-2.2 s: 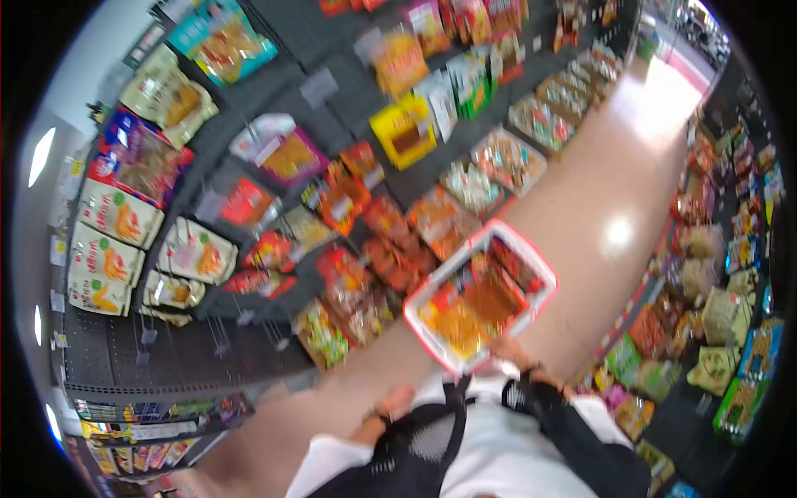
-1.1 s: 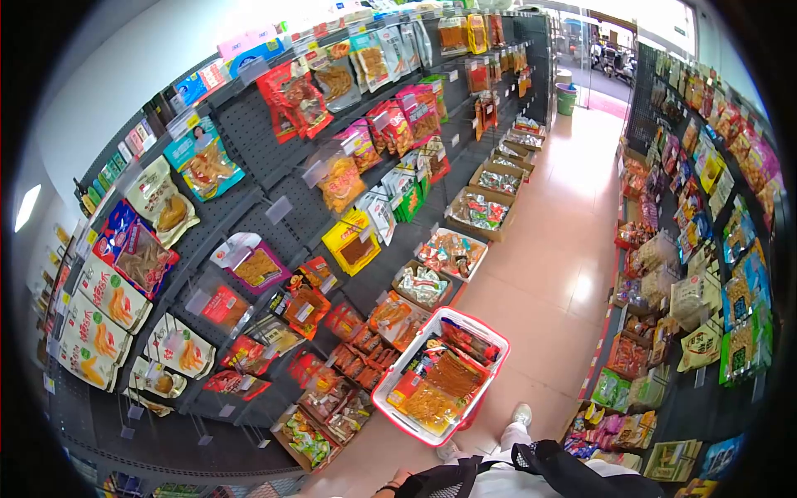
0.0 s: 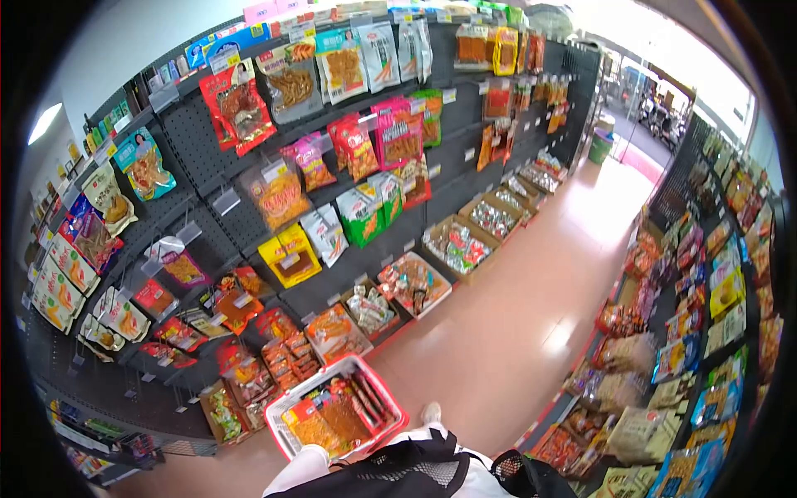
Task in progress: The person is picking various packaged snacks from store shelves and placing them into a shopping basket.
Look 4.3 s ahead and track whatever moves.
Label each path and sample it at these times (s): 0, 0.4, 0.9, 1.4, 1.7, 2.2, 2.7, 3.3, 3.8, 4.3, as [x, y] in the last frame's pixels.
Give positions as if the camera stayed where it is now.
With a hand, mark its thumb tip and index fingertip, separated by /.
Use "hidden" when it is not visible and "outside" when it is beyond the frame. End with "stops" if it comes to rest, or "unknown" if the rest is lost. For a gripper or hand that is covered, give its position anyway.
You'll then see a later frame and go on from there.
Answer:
left hand: [368, 436]/[369, 437] [385, 392]/[387, 395] [390, 422]/[388, 424] [375, 368]/[379, 368] [355, 324]/[353, 323] [311, 341]/[309, 339] [298, 355]/[299, 352] [403, 403]/[400, 403] [394, 397]/[394, 396] [391, 399]/[392, 399]
right hand: [487, 453]/[488, 451] [491, 401]/[490, 400] [483, 371]/[483, 373] [477, 327]/[477, 329] [461, 316]/[457, 319] [331, 257]/[325, 257] [308, 244]/[300, 233] [317, 245]/[313, 241] stops

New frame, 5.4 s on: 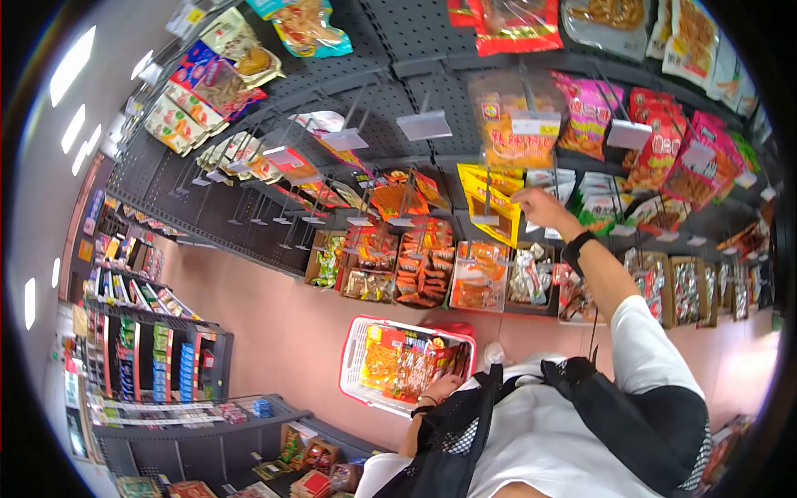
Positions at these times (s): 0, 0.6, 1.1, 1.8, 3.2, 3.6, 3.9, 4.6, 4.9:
yellow snack packet: [491, 207] [495, 213] [498, 212] [489, 251] [375, 364] [390, 343] stops
yellow snack packet: hidden [489, 189] [489, 189] [489, 189] [489, 189] [489, 189] [489, 189] [494, 198] [489, 224]
left hand: [455, 387]/[457, 388] [461, 223]/[450, 198] [477, 204]/[477, 188] [476, 247]/[476, 248] [420, 371]/[413, 361] [442, 356]/[436, 348] [450, 298]/[446, 288] [470, 232]/[468, 217] [478, 232]/[465, 205]
right hand: [527, 210]/[514, 204] [534, 203]/[519, 199] [530, 203]/[516, 201] [530, 207]/[520, 209] [524, 215]/[517, 212] [523, 205]/[519, 203] [525, 201]/[514, 181] [525, 201]/[518, 194] [529, 212]/[522, 211]

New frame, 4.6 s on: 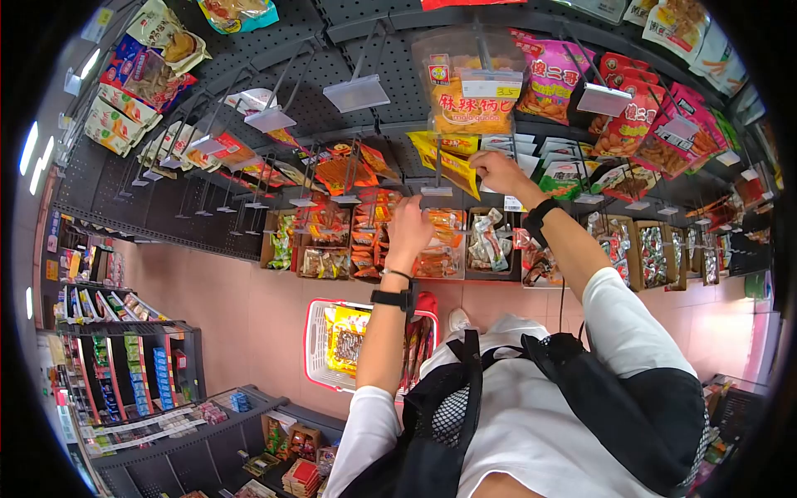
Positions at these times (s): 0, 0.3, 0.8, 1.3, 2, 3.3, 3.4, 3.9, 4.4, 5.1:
yellow snack packet: [448, 167] [444, 195] [452, 199] [452, 207] [428, 268] [350, 342] [357, 339] stops
left hand: [423, 208]/[419, 191] [432, 206]/[416, 177] [431, 198]/[423, 181] [423, 202]/[419, 196] [414, 271]/[413, 263] [372, 336]/[362, 329] [394, 338]/[385, 331] [413, 328]/[396, 314] [503, 228]/[499, 200] [526, 211]/[526, 181]
right hand: [484, 170]/[475, 163] [488, 182]/[480, 180] [488, 181]/[478, 181] [488, 181]/[478, 182] [481, 188]/[468, 188] [482, 181]/[478, 182] [485, 177]/[482, 178] [486, 173]/[481, 170] [498, 160]/[492, 159] [570, 173]/[556, 156]

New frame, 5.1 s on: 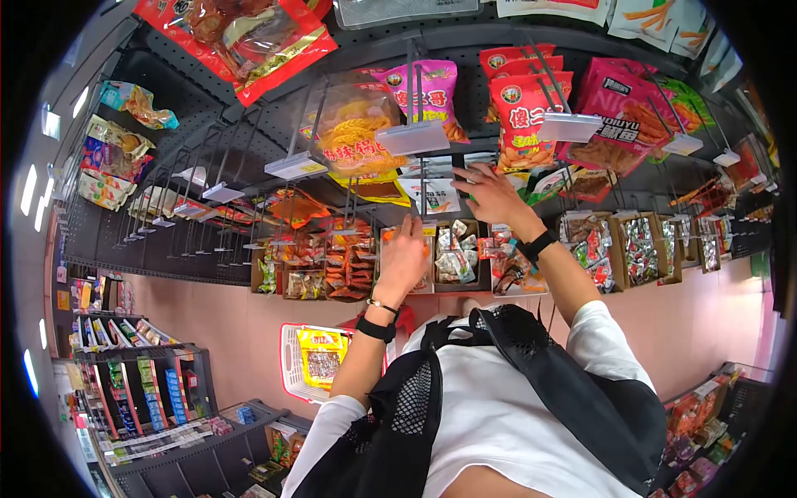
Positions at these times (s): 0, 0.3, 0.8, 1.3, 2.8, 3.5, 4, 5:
white spicy gluten strip packet: [431, 194] [431, 194] [438, 199] [426, 205] [442, 248] [330, 371] [333, 367] [336, 364]
left hand: [418, 248]/[415, 218] [418, 245]/[416, 219] [413, 236]/[418, 216] [410, 239]/[416, 224] [423, 256]/[420, 249] [311, 369]/[308, 364] [321, 367]/[312, 366] [385, 284]/[381, 273]
right hand: [473, 198]/[458, 182] [476, 203]/[456, 187] [476, 199]/[457, 192] [472, 208]/[457, 205] [454, 232]/[448, 231] [474, 215]/[471, 206] [475, 221]/[473, 214] [478, 208]/[478, 203]

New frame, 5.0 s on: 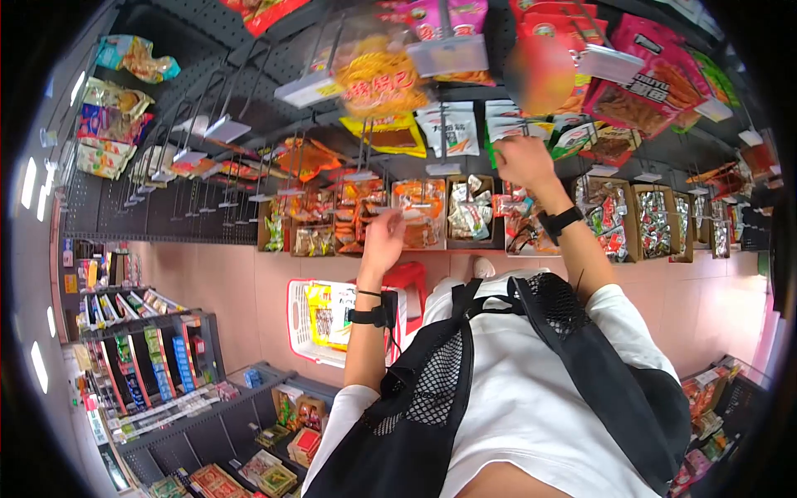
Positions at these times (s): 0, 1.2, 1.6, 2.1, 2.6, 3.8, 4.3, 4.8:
white spicy gluten strip packet: [450, 129] [453, 135] [450, 134] [451, 139] [464, 171] [398, 278] [328, 310] [330, 314]
left hand: [405, 229]/[402, 217] [454, 188]/[451, 164] [457, 194]/[455, 167] [459, 194]/[457, 170] [463, 208]/[452, 175] [378, 302]/[376, 303] [307, 335]/[304, 332] [365, 327]/[353, 321]
right hand: [509, 149]/[509, 145] [470, 146]/[466, 129] [470, 144]/[466, 122] [466, 152]/[463, 141] [471, 176]/[469, 174] [482, 214]/[471, 195] [513, 200]/[524, 172] [516, 187]/[532, 161]

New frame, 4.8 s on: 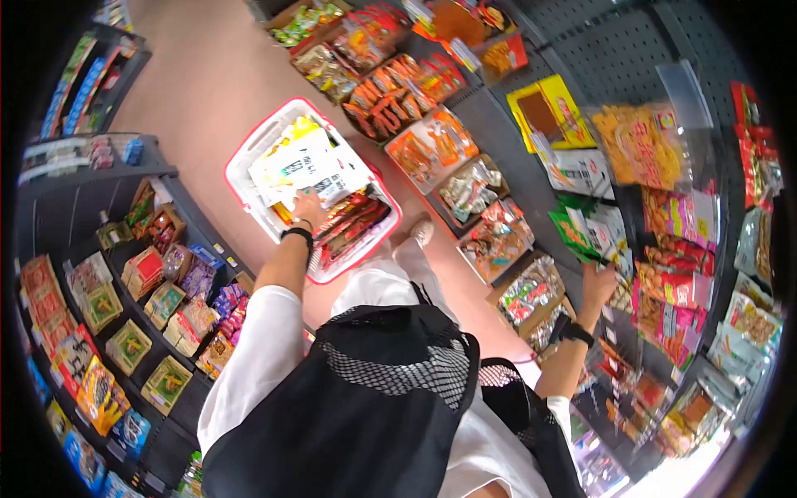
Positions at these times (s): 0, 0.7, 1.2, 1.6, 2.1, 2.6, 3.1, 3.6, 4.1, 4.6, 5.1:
clear bag of rice crackers: [640, 144] [640, 144] [640, 144] [640, 144] [657, 142] [641, 187] [601, 219] [384, 176] [308, 171] [311, 165] [311, 165]
left hand: [336, 209]/[326, 189] [343, 176]/[334, 167] [456, 144]/[459, 133] [645, 139]/[648, 101] [651, 157]/[646, 152] [650, 179]/[645, 181] [615, 229]/[609, 229] [339, 193]/[335, 195] [270, 171]/[270, 161] [351, 230]/[346, 222] [358, 220]/[353, 211]
right hand: [598, 272]/[617, 271] [603, 262]/[618, 260] [611, 261]/[618, 260] [614, 267]/[619, 262] [614, 267]/[619, 262] [600, 259]/[607, 259] [596, 265]/[602, 263] [598, 278]/[607, 274] [602, 279]/[612, 273] [604, 276]/[612, 273] [611, 269]/[619, 266]

